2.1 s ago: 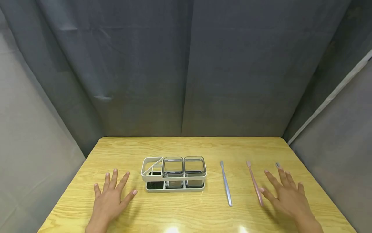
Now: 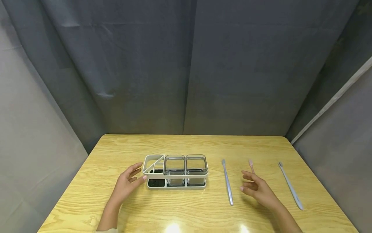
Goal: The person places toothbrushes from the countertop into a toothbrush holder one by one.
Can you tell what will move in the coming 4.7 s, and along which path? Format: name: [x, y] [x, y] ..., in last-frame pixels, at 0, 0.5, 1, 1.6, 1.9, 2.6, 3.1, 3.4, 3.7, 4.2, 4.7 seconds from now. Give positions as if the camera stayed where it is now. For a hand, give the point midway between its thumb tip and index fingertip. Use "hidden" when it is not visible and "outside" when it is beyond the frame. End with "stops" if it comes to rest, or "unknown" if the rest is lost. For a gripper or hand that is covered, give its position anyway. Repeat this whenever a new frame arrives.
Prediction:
right hand: [245, 178] [240, 175] [235, 173] [234, 174] [232, 175] [230, 177] [230, 177] [230, 177] [231, 178] [232, 178] [233, 174]

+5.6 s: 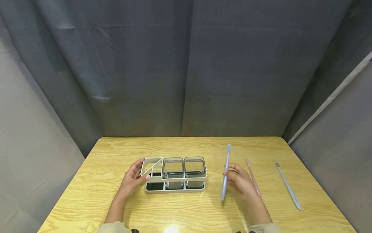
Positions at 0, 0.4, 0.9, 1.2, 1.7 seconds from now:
lavender-blue toothbrush: [226, 173] [221, 168] [215, 162] [209, 160] [199, 155]
right hand: [229, 169] [224, 164] [218, 159] [213, 157] [203, 152]

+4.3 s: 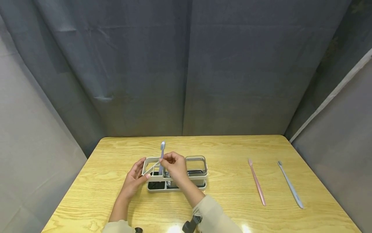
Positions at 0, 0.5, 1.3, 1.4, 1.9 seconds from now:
right hand: [167, 158] [168, 162] [169, 163] [169, 162] [174, 163]

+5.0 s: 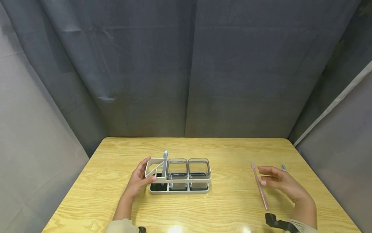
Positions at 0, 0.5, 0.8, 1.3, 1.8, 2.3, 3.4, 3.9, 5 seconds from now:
pink toothbrush: [259, 185] [259, 185] [259, 185] [259, 186] [259, 185] [260, 188] [258, 184] [247, 177] [221, 166]
right hand: [264, 173] [266, 176] [264, 177] [262, 180] [259, 181] [260, 182] [258, 174] [249, 170] [224, 163]

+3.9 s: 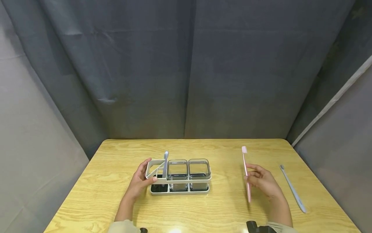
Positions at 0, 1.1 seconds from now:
pink toothbrush: [247, 175] [221, 165]
right hand: [249, 170] [224, 163]

